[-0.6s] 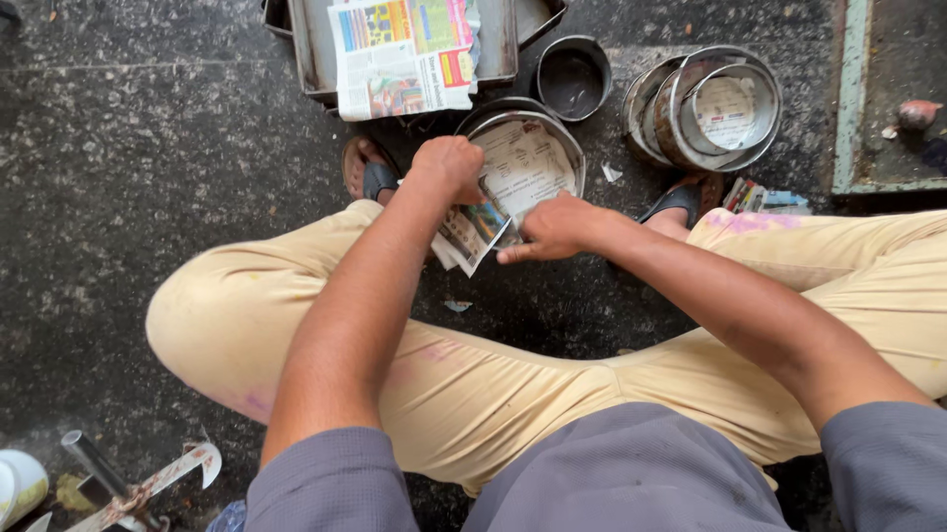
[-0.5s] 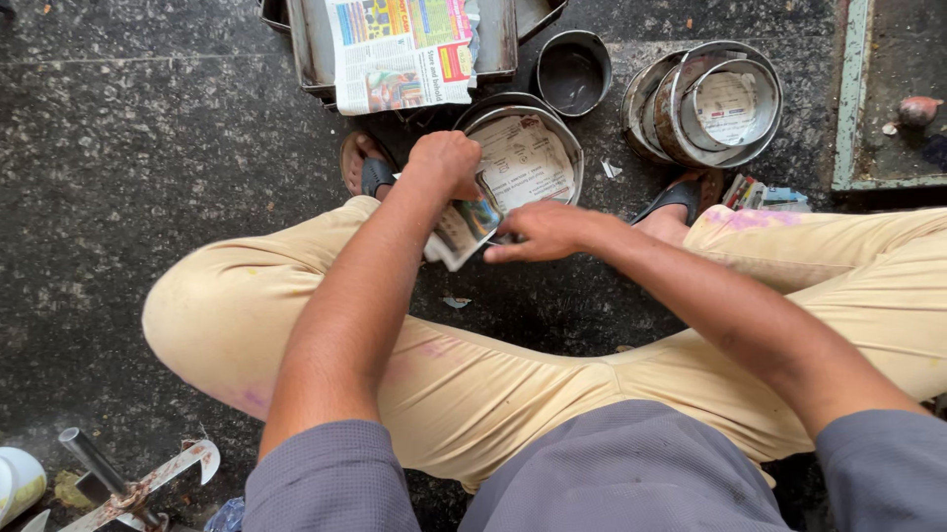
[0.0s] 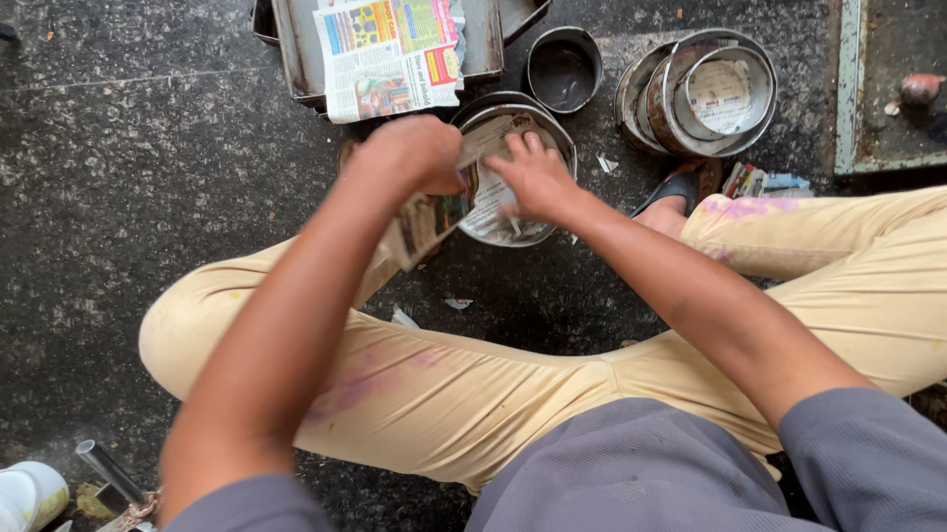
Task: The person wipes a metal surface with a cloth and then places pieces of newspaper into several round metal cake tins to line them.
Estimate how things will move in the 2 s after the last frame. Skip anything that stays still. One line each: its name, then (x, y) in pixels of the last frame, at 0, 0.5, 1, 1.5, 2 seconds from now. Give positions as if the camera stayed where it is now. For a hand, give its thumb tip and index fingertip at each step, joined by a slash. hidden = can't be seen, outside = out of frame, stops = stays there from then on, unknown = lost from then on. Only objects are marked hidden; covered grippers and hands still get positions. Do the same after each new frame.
folded newspaper piece: (429, 214) (418, 167) stops
round metal cake tin lined with newspaper: (512, 174) (512, 174) (518, 178) (617, 101) (726, 94)
left hand: (452, 191)/(439, 173) (439, 154)/(415, 138) (446, 138)/(419, 117) (429, 145)/(417, 125) (433, 145)/(407, 126)
right hand: (500, 220)/(490, 159) (470, 211)/(496, 151) (566, 149)/(579, 126) (685, 129)/(694, 112) (705, 152)/(711, 148)

